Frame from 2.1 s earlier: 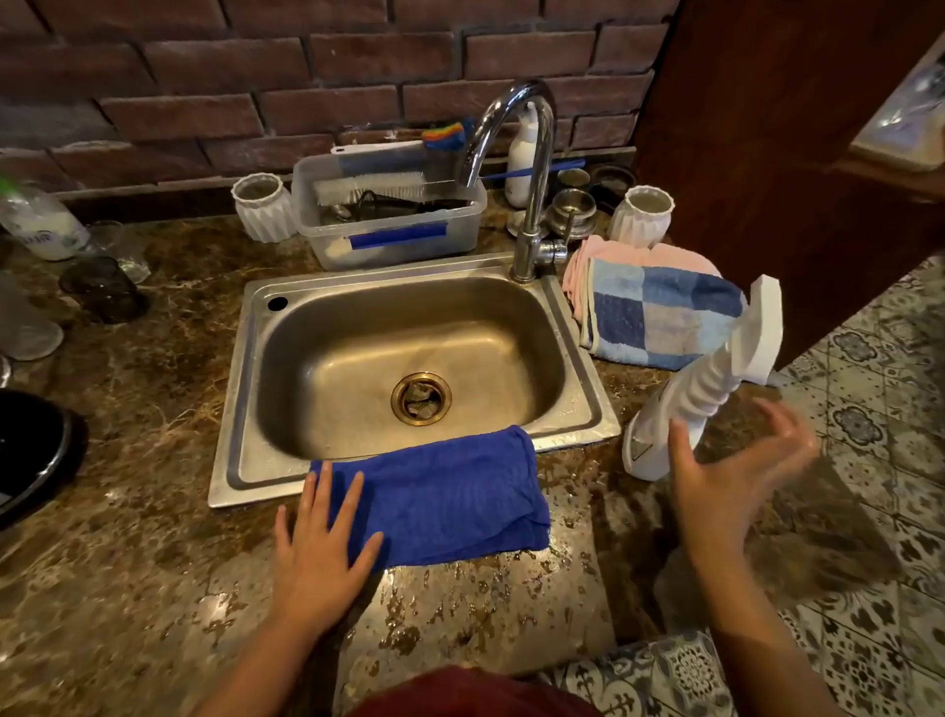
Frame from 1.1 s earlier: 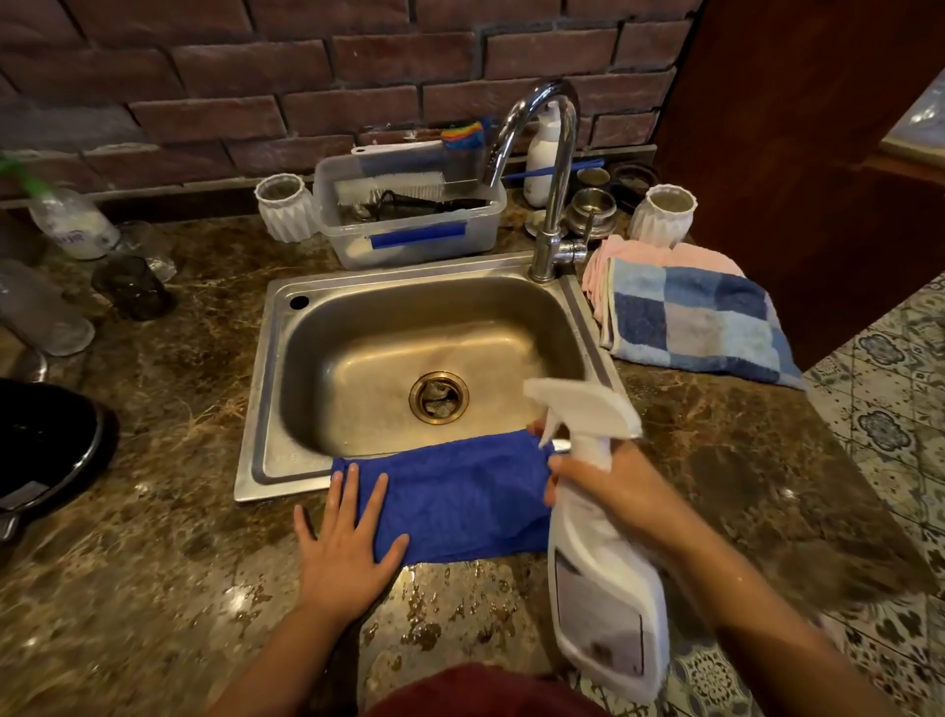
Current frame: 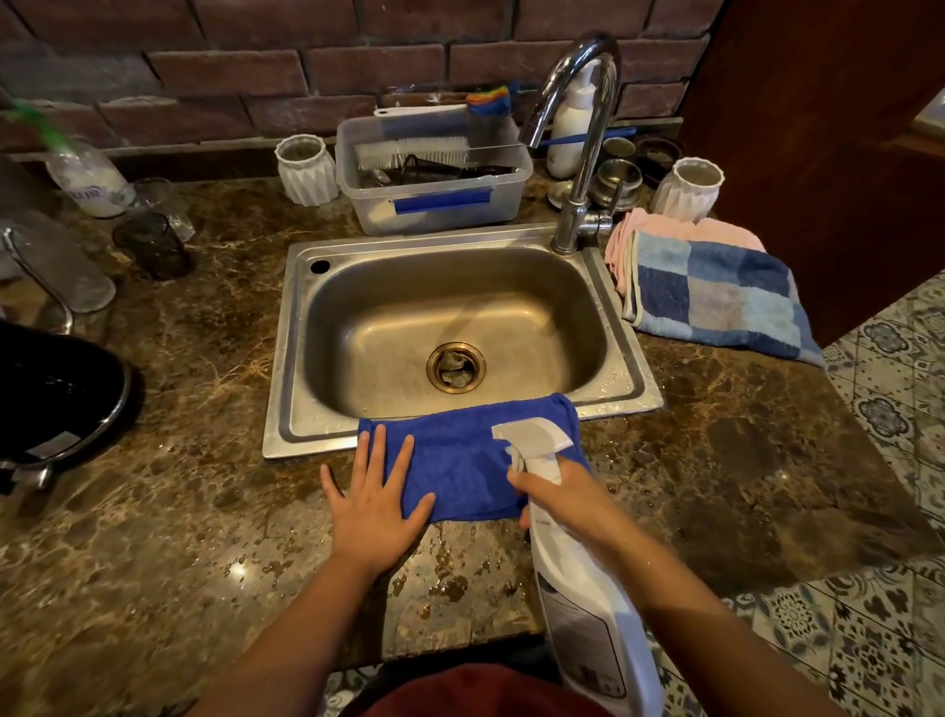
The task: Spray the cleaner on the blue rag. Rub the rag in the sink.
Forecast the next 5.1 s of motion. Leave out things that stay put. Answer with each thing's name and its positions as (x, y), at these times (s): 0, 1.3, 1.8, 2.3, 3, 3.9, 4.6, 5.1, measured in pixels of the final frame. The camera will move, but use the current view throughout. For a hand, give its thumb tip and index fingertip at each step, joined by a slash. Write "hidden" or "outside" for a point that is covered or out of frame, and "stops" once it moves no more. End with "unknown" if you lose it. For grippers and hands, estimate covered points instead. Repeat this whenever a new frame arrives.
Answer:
white spray bottle: (580, 577) (715, 370) (730, 389) stops
blue rag: (461, 461) (461, 461) (461, 461) (476, 459) (476, 386) (470, 332) (487, 316) (492, 274)
left hand: (435, 490)/(405, 431) (438, 491)/(405, 431) (440, 489)/(405, 428) (430, 470)/(378, 411) (448, 341)/(459, 324) (456, 248)/(466, 263) (471, 229)/(483, 245) (497, 210)/(504, 222)
right hand: (509, 468)/(512, 474) (709, 295)/(737, 286) (716, 358)/(746, 351) (583, 456)/(609, 421) (500, 327)/(492, 335) (489, 241)/(468, 255) (511, 231)/(493, 232) (509, 222)/(485, 234)

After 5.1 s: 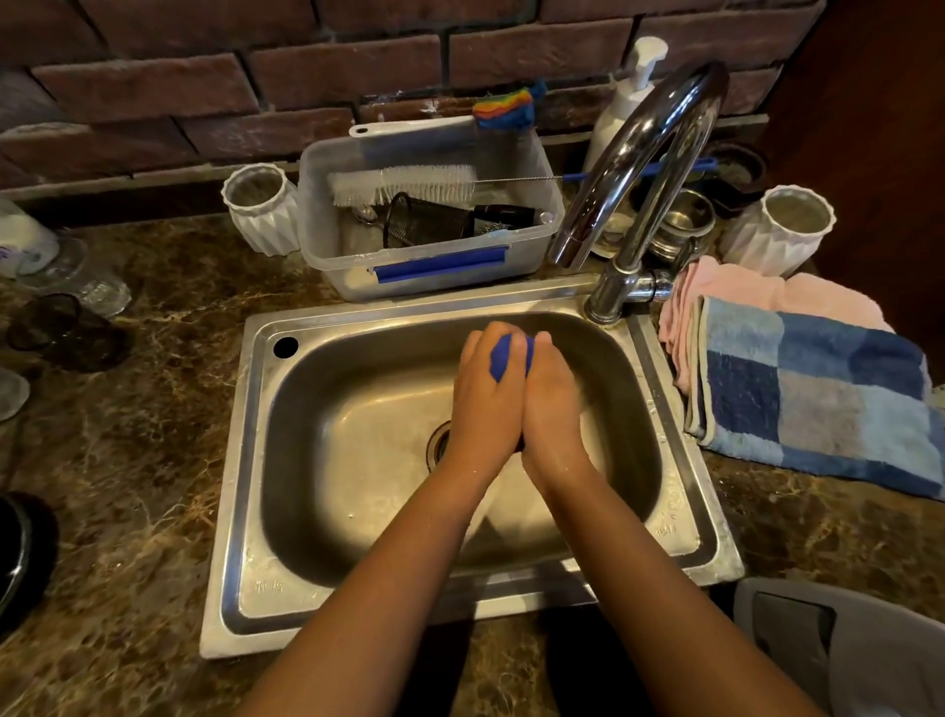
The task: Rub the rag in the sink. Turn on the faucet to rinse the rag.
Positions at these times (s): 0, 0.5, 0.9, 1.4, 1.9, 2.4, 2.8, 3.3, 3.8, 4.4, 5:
blue rag: (508, 355) (493, 369) (536, 399) (518, 390) (514, 382) (520, 379) (511, 388) (515, 403) (482, 444) (488, 381) (506, 376)
left hand: (513, 325)/(525, 342) (468, 335)/(522, 343) (512, 356)/(526, 345) (494, 344)/(528, 346) (496, 341)/(525, 343) (503, 337)/(530, 336) (496, 349)/(523, 355) (468, 369)/(476, 358) (494, 386)/(501, 397) (516, 359)/(509, 360) (469, 379)/(485, 352)
right hand: (531, 337)/(495, 355) (502, 360)/(501, 324) (531, 327)/(517, 316) (669, 259)/(706, 239) (694, 245)/(686, 263) (704, 250)/(690, 264) (651, 270)/(671, 273) (549, 363)/(520, 364) (505, 385)/(491, 387) (497, 355)/(466, 361) (559, 346)/(539, 340)

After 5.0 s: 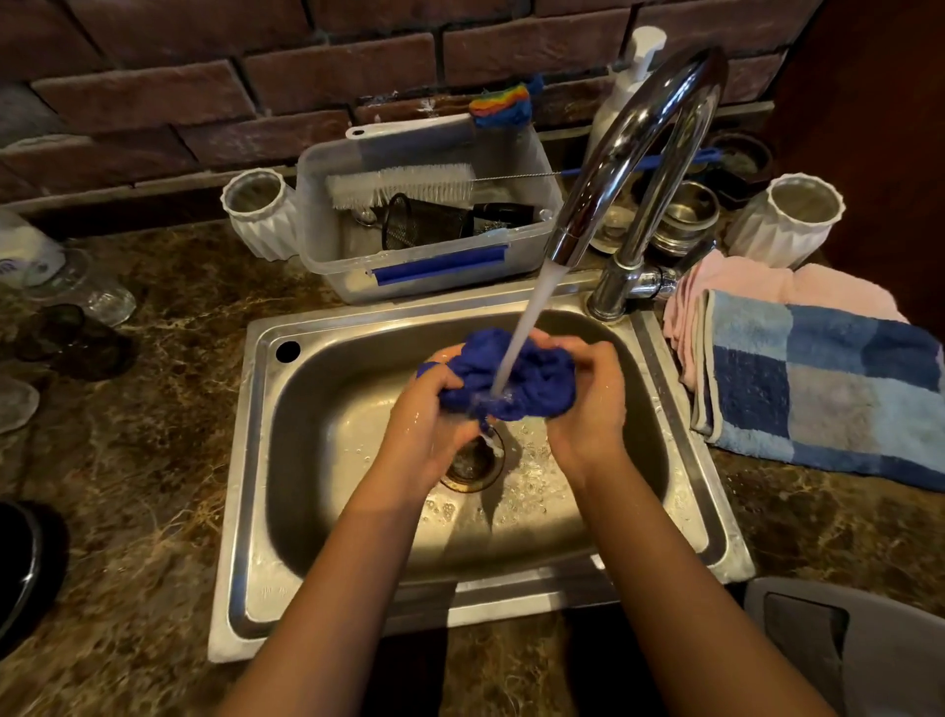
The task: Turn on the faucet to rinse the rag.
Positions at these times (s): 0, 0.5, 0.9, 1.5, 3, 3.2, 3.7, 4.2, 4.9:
blue rag: (506, 377) (494, 410) (492, 362) (528, 387) (501, 390) (486, 372) (481, 391) (473, 378) (495, 376)
left hand: (469, 381)/(485, 353) (459, 374)/(489, 364) (486, 343)/(517, 351) (487, 375)/(493, 349) (491, 352)/(505, 366) (527, 344)/(510, 351) (497, 357)/(508, 388) (442, 331)/(465, 350) (466, 334)/(482, 348)
right hand: (560, 346)/(538, 341) (505, 364)/(508, 357) (464, 365)/(477, 339) (563, 337)/(550, 328) (515, 343)/(467, 361) (504, 336)/(472, 348) (497, 337)/(493, 343) (482, 349)/(498, 337) (475, 363)/(492, 355)

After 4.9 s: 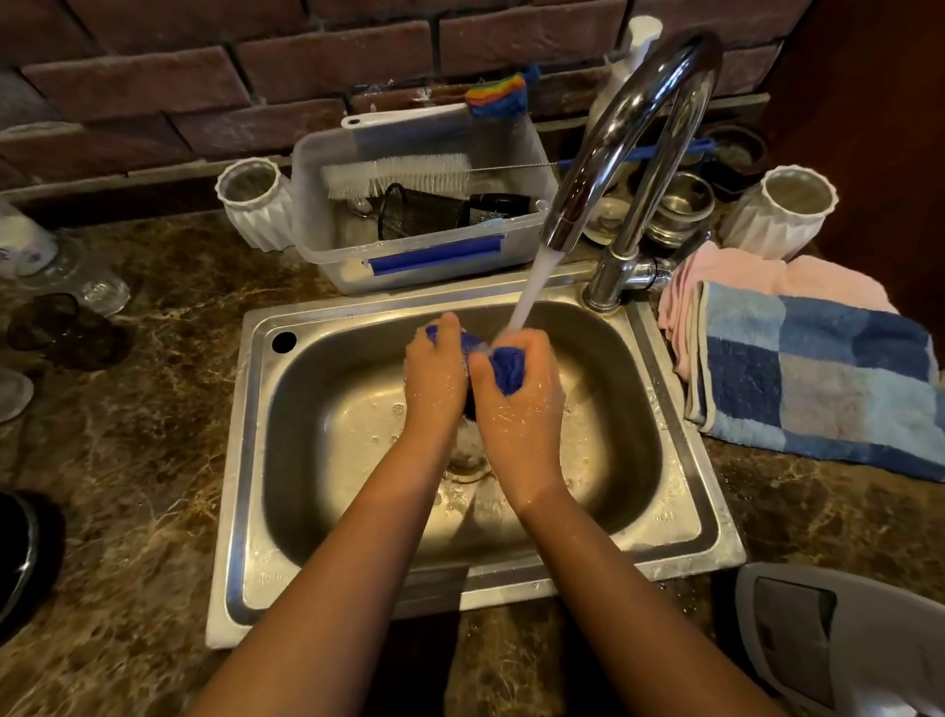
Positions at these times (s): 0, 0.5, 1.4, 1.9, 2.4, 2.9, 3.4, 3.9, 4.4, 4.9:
blue rag: (490, 364) (501, 362) (478, 365) (498, 365) (496, 347) (488, 387) (497, 400) (519, 384) (478, 384) (493, 350)
left hand: (462, 323)/(478, 337) (516, 371)/(458, 279) (503, 343)/(494, 347) (499, 375)/(493, 297) (492, 326)/(499, 330) (443, 345)/(503, 361) (464, 352)/(505, 345) (508, 340)/(524, 346) (479, 336)/(488, 347) (492, 317)/(507, 328)
right hand: (471, 350)/(488, 342) (521, 330)/(496, 339) (489, 331)/(483, 341) (523, 327)/(483, 331) (500, 332)/(478, 341) (521, 367)/(504, 338) (514, 355)/(523, 318) (527, 335)/(481, 338) (494, 352)/(486, 344) (493, 337)/(473, 334)

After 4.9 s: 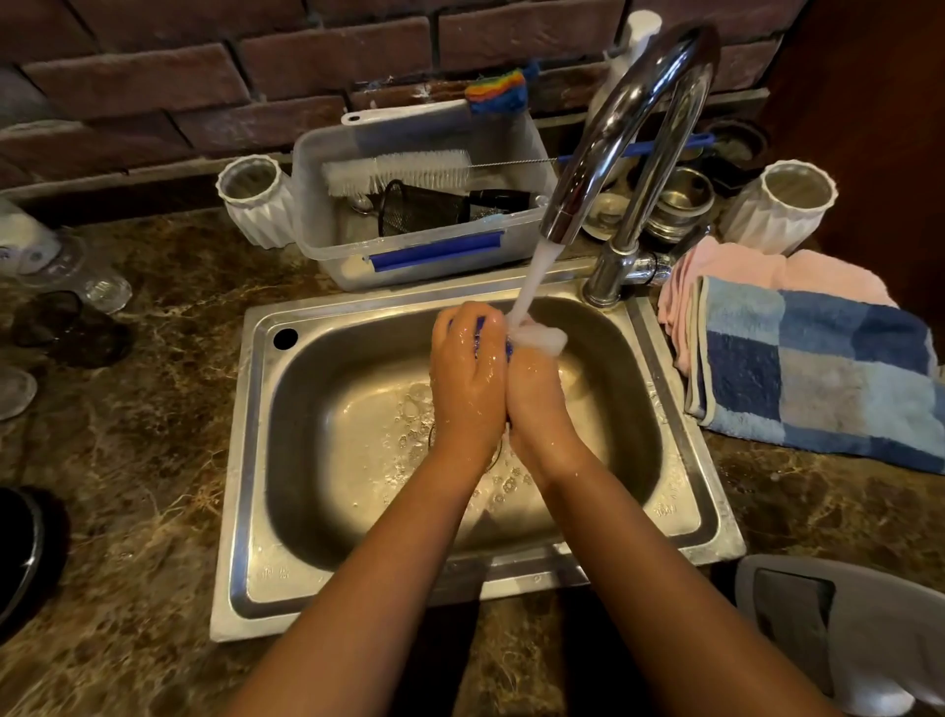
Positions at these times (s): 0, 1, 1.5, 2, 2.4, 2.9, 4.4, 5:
blue rag: (493, 343) (517, 383) (484, 393) (513, 373) (506, 374) (499, 376) (479, 348) (508, 411)
left hand: (492, 310)/(507, 321) (512, 325)/(517, 340) (472, 314)/(491, 334) (541, 370)/(502, 322) (520, 304)/(523, 318) (492, 324)/(463, 264) (468, 337)/(483, 319) (489, 336)/(510, 358)
right hand: (493, 331)/(474, 327) (513, 311)/(495, 321) (505, 334)/(479, 352) (523, 338)/(499, 324) (525, 310)/(504, 321) (498, 345)/(481, 345) (476, 376)/(473, 317) (486, 331)/(473, 357)

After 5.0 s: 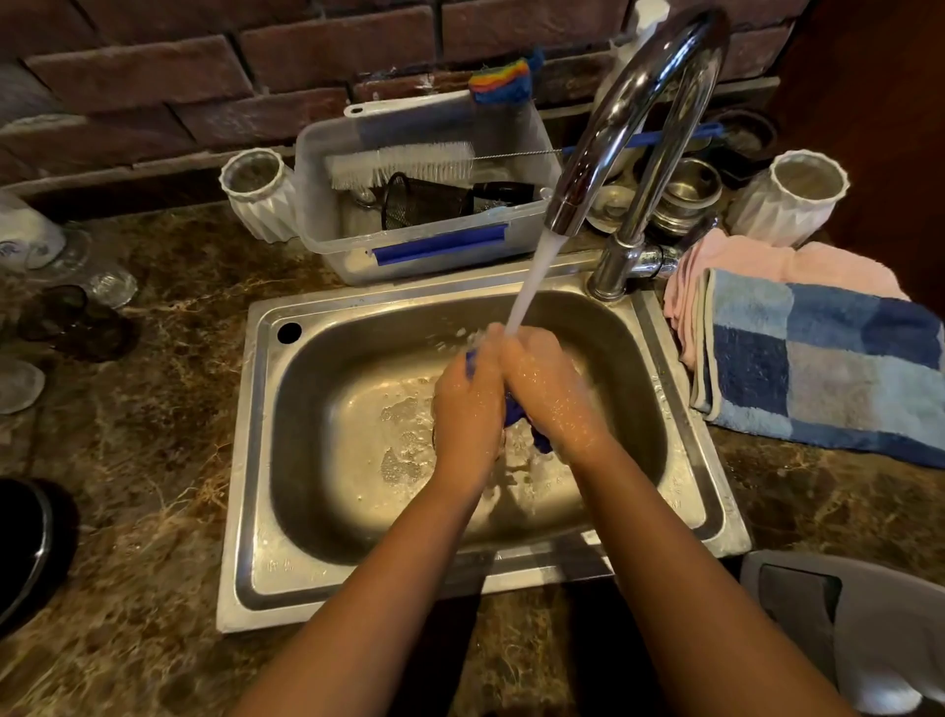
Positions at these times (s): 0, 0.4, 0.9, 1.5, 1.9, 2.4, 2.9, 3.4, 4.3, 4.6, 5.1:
blue rag: (511, 405) (481, 345) (490, 392) (504, 377) (504, 395) (510, 371) (508, 368) (507, 364) (488, 357) (509, 363) (493, 362)
left hand: (493, 329)/(513, 352) (451, 335)/(473, 320) (489, 368)/(487, 314) (470, 339)/(511, 346) (477, 328)/(515, 372) (472, 335)/(510, 344) (494, 316)/(512, 334) (521, 369)/(499, 298) (470, 320)/(476, 298) (533, 338)/(524, 330) (469, 315)/(482, 291)
right hand: (489, 325)/(476, 351) (473, 375)/(470, 311) (521, 335)/(480, 355) (478, 363)/(499, 327) (498, 323)/(484, 346) (515, 346)/(540, 281) (500, 313)/(497, 319) (520, 322)/(487, 333) (511, 340)/(514, 299) (523, 326)/(485, 325) (494, 345)/(490, 329)

